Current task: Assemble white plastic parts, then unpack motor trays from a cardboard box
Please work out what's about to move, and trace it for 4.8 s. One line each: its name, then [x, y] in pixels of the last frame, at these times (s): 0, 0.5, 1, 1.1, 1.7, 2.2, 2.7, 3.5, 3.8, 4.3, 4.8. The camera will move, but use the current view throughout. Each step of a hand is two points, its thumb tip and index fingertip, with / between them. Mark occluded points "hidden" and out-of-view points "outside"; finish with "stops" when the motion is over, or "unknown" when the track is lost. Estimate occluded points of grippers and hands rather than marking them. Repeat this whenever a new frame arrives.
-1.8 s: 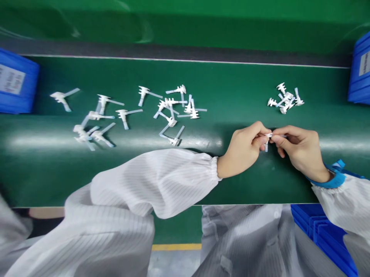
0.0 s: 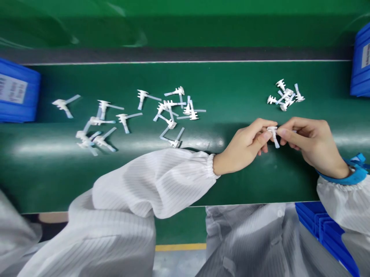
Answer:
white plastic connector with clear tubes: [273, 132] [275, 140] [273, 143] [273, 144] [271, 144] [271, 141] [267, 142] [266, 137] [269, 135] [271, 111] [196, 116]
left hand: [277, 132]/[277, 130] [277, 134]/[271, 146] [272, 140]/[269, 147] [271, 141]/[267, 147] [264, 145]/[266, 151] [266, 141]/[266, 148] [259, 148]/[261, 147] [263, 139]/[261, 142] [268, 131]/[263, 142] [289, 152]/[277, 155] [282, 161]/[279, 159]
right hand: [274, 131]/[280, 141] [277, 141]/[283, 149] [274, 148]/[277, 152] [273, 148]/[276, 152] [272, 146]/[275, 150] [272, 145]/[272, 149] [270, 145]/[269, 150] [268, 139]/[270, 147] [273, 136]/[273, 142] [272, 114]/[273, 118] [231, 125]/[214, 108]

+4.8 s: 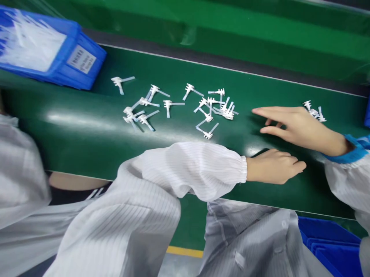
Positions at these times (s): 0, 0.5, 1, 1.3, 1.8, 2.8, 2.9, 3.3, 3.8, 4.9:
white plastic connector with short tube: [319, 122] [315, 125] [321, 136] [305, 148] [300, 151] [295, 164] [295, 164] [295, 164] [297, 161] [301, 145]
translucent silicone tube: hidden hidden hidden hidden hidden hidden hidden hidden outside [302, 146]
left hand: [297, 170]/[292, 169] [292, 170]/[286, 171] [301, 154]/[296, 149] [295, 154]/[297, 156] [295, 153]/[292, 156] [291, 164]/[288, 167] [292, 164]/[288, 166] [291, 164]/[289, 166] [295, 161]/[290, 163] [305, 147]/[290, 147]
right hand: [261, 129]/[250, 112] [312, 126]/[311, 123] [313, 138]/[318, 133] [301, 154]/[302, 141] [297, 155]/[296, 153] unknown

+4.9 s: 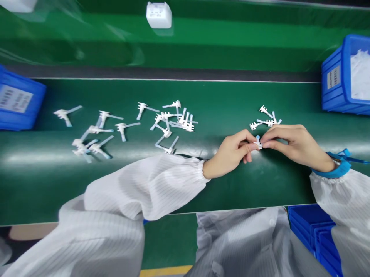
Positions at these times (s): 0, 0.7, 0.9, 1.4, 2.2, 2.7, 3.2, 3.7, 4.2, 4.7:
white plastic connector with short tube: [258, 144] [258, 145] [256, 144] [254, 145] [253, 145] [253, 145] [252, 144] [254, 144] [252, 148] [250, 146]
translucent silicone tube: [263, 144] [263, 145] [261, 145] [259, 145] [258, 146] [258, 146] [259, 146] [259, 146] [258, 150] [256, 149]
left hand: [264, 145]/[254, 146] [260, 145]/[254, 147] [260, 145]/[254, 147] [254, 145]/[250, 148] [249, 146]/[245, 150] [246, 146]/[244, 152] [247, 146]/[243, 151] [249, 147]/[248, 150] [246, 151]/[246, 153] [241, 152]/[242, 153]
right hand: [261, 143]/[261, 146] [261, 143]/[260, 148] [261, 142]/[260, 148] [260, 142]/[256, 149] [256, 143]/[254, 148] [256, 145]/[253, 148] [253, 144]/[250, 148] [261, 147]/[258, 149] [256, 151]/[255, 156] [253, 152]/[250, 155]

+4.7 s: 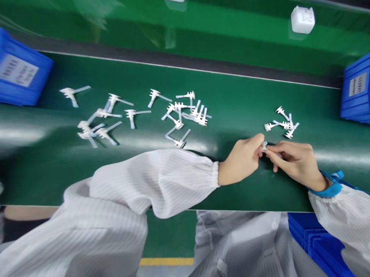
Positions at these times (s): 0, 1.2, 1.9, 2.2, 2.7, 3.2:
white plastic connector with short tube: [264, 148] [278, 143] [273, 147] [271, 147] [245, 136] [182, 125]
translucent silicone tube: [270, 151] [287, 145] [281, 146] [278, 146] [254, 135] [196, 126]
left hand: [253, 152]/[256, 153] [271, 140]/[264, 146] [274, 149]/[269, 145] [271, 148]/[270, 145] [276, 182]/[283, 181] [271, 181]/[284, 182]
right hand: [267, 153]/[263, 157] [284, 140]/[283, 146] [278, 146]/[276, 151] [275, 151]/[271, 151] [249, 139]/[248, 142] [198, 133]/[180, 124]

